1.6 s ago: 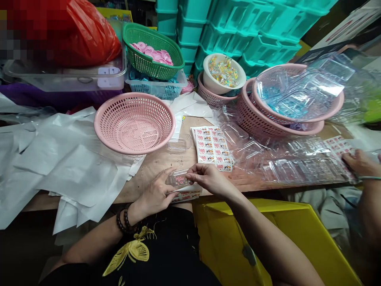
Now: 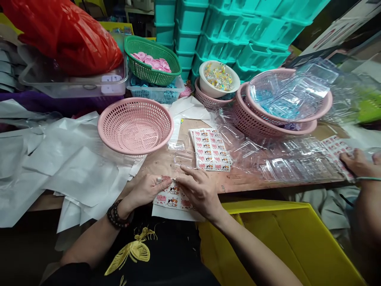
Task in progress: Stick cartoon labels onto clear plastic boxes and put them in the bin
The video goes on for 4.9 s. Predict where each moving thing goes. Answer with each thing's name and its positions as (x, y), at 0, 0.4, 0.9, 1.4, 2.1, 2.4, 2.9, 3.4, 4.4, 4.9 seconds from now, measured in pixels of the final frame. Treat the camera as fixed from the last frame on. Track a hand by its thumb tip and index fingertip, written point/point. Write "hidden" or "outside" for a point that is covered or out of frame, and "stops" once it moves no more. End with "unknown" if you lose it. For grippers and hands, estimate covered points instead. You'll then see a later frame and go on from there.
cartoon label sheet with white backing: (176, 200) (176, 202) (174, 208) (158, 216) (154, 218) (154, 219) (154, 219) (157, 220) (160, 217) (173, 195)
clear plastic box: (183, 161) (183, 161) (183, 161) hidden hidden hidden hidden hidden (185, 162) (313, 247)
clear plastic box: (176, 146) (176, 146) (176, 146) (184, 158) (173, 166) (173, 167) (173, 167) (173, 171) (186, 156) (319, 242)
cartoon label: hidden hidden (192, 134) (199, 155) (179, 170) (174, 172) (174, 173) (180, 176) hidden hidden
left hand: (175, 183)/(171, 192) (175, 191)/(160, 196) (154, 192)/(159, 189) (168, 157)/(186, 170) (162, 174)/(173, 160) (161, 177)/(170, 162) (164, 177)/(170, 165) (169, 183)/(169, 166) (166, 184)/(166, 170) (170, 180)/(164, 171)
right hand: (181, 184)/(175, 182) (181, 185)/(175, 184) (187, 141)/(196, 127) (201, 160)/(226, 156) (187, 170)/(190, 173) (180, 170)/(185, 174) (179, 170)/(186, 175) (176, 182)/(189, 159) (190, 157)/(194, 160) (302, 246)/(304, 247)

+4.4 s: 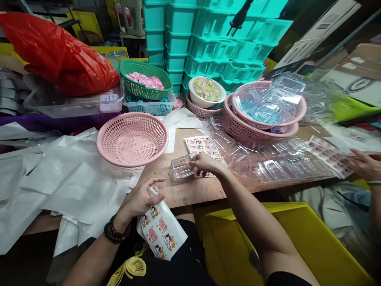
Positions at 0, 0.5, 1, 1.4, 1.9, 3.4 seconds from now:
cartoon label sheet with white backing: (161, 229) (172, 205) (199, 202) (213, 213) (198, 221) (166, 210)
clear plastic box: (182, 171) (314, 247) (257, 247) hidden hidden hidden
clear plastic box: (182, 164) (317, 241) (257, 244) hidden hidden hidden
left hand: (164, 194)/(164, 180) (168, 189)/(162, 181) (197, 187)/(189, 188) (207, 199)/(192, 206) (201, 210)/(193, 205) (195, 193)/(195, 195)
right hand: (186, 165)/(190, 168) (303, 247)/(305, 249) (250, 242)/(256, 247) (225, 222)/(225, 199) (212, 201)/(215, 211) (242, 170)/(269, 163)

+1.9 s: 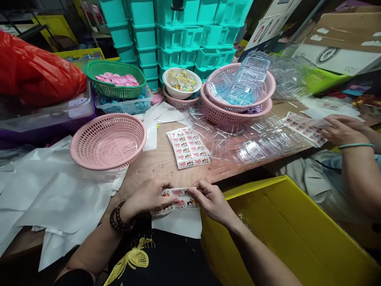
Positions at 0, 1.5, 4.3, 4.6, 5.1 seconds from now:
cartoon label sheet with white backing: (177, 209) (150, 204) (106, 223) (103, 224) (101, 223)
clear plastic box: hidden (230, 148) (153, 175) (148, 173) (146, 175)
cartoon label: (187, 194) hidden (165, 183) (149, 184) (143, 183)
left hand: (179, 198)/(173, 194) (173, 183)/(177, 185) (133, 181)/(144, 176) (133, 182)/(149, 171) (132, 183)/(148, 172)
right hand: (187, 187)/(193, 197) (219, 153)/(242, 143) (178, 181)/(182, 181) (153, 176)/(163, 177) (146, 176)/(158, 176)

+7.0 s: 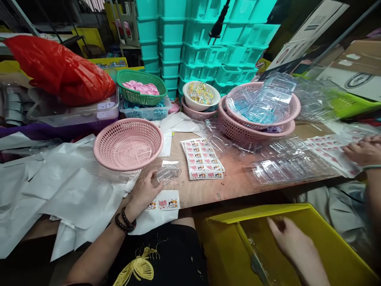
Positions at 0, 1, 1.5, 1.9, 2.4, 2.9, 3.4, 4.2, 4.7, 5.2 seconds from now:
cartoon label sheet with white backing: (156, 211) (156, 211) (156, 211) (156, 211) (156, 211) (152, 214) (150, 222) (153, 202) (154, 202) (154, 197)
clear plastic box: (168, 172) (161, 176) (168, 177) (169, 182) (164, 180) stops
clear plastic box: hidden hidden (165, 162) (170, 165) (172, 157) stops
cartoon label: (168, 204) (168, 204) (168, 204) (168, 204) (168, 204) hidden hidden (160, 177) stops
left hand: (160, 180)/(157, 171) (159, 181)/(156, 174) (162, 187)/(157, 177) (160, 188)/(159, 177) (157, 190)/(150, 174) (159, 206)/(158, 205) (163, 202)/(162, 203) (159, 203)/(159, 202) (161, 202)/(161, 202) (160, 196)/(159, 198)
right hand: (250, 200)/(257, 208) (166, 164)/(177, 171) (177, 158)/(177, 162) (170, 154)/(177, 158) (156, 204)/(163, 194) (164, 207)/(167, 200) (173, 204)/(167, 206) (165, 173)/(171, 173) (164, 173)/(171, 173) (167, 182)/(171, 172)

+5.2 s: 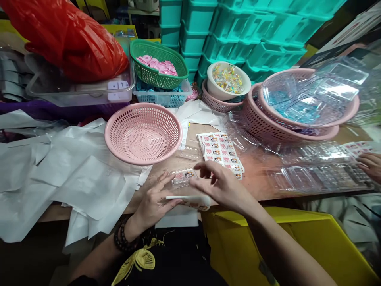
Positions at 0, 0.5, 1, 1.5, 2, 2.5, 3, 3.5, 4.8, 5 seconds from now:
cartoon label sheet with white backing: (183, 209) (193, 232) (198, 246) (181, 248) (223, 271) (188, 274) (179, 258) (183, 259) (189, 234) (200, 238)
clear plastic box: (183, 178) (186, 180) (186, 180) (186, 180) hidden hidden hidden hidden (209, 200) outside
clear plastic box: (189, 152) (189, 152) (189, 152) (189, 152) (192, 163) (189, 179) (184, 181) (184, 180) (198, 181) (335, 269)
cartoon label: (183, 176) (186, 178) (186, 178) (186, 178) hidden hidden hidden hidden (204, 197) hidden
cartoon label: hidden hidden (195, 213) (204, 142) (203, 185) (208, 202) (195, 198) (189, 190) (202, 187) hidden
left hand: (179, 198)/(177, 199) (188, 209)/(183, 196) (185, 217)/(177, 214) (162, 194)/(161, 207) (200, 193)/(189, 161) (183, 193)/(187, 176) (181, 192)/(184, 179) (184, 191)/(185, 177) (188, 198)/(184, 169) (196, 196)/(192, 188)
right hand: (189, 184)/(193, 172) (198, 208)/(200, 210) (216, 210)/(212, 213) (201, 155)/(207, 134) (210, 185)/(221, 160) (220, 203)/(221, 202) (200, 196)/(205, 193) (196, 186)/(202, 180) (221, 185)/(213, 172) (321, 265)/(306, 260)

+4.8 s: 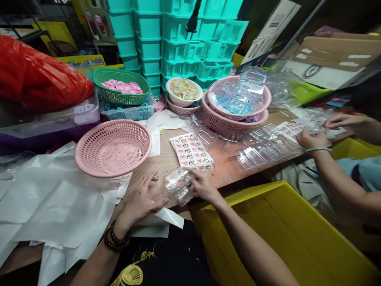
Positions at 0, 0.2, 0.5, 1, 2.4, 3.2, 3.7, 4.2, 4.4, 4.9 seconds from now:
cartoon label sheet with white backing: (158, 221) (164, 222) (178, 207) (189, 210) hidden hidden hidden hidden hidden hidden
clear plastic box: (182, 191) (298, 231) (256, 242) hidden hidden hidden hidden hidden hidden hidden
clear plastic box: (177, 180) (293, 223) (254, 237) hidden hidden hidden hidden hidden hidden hidden
clear plastic box: hidden hidden hidden hidden (204, 137) (165, 169) (163, 175) stops
cartoon label: hidden hidden hidden (187, 204) hidden (176, 167) (162, 173) (159, 172) (159, 172) (166, 171)
left hand: (164, 195)/(158, 171) (170, 191)/(168, 186) (182, 183)/(179, 182) (189, 187)/(182, 174) unknown
right hand: (191, 177)/(185, 168) (278, 222)/(271, 223) (250, 244)/(253, 249) (188, 209)/(187, 197) (197, 143)/(222, 121) (181, 170)/(184, 170) (165, 169)/(171, 173) (160, 169)/(168, 172) (160, 169)/(168, 173) (167, 169)/(174, 163)

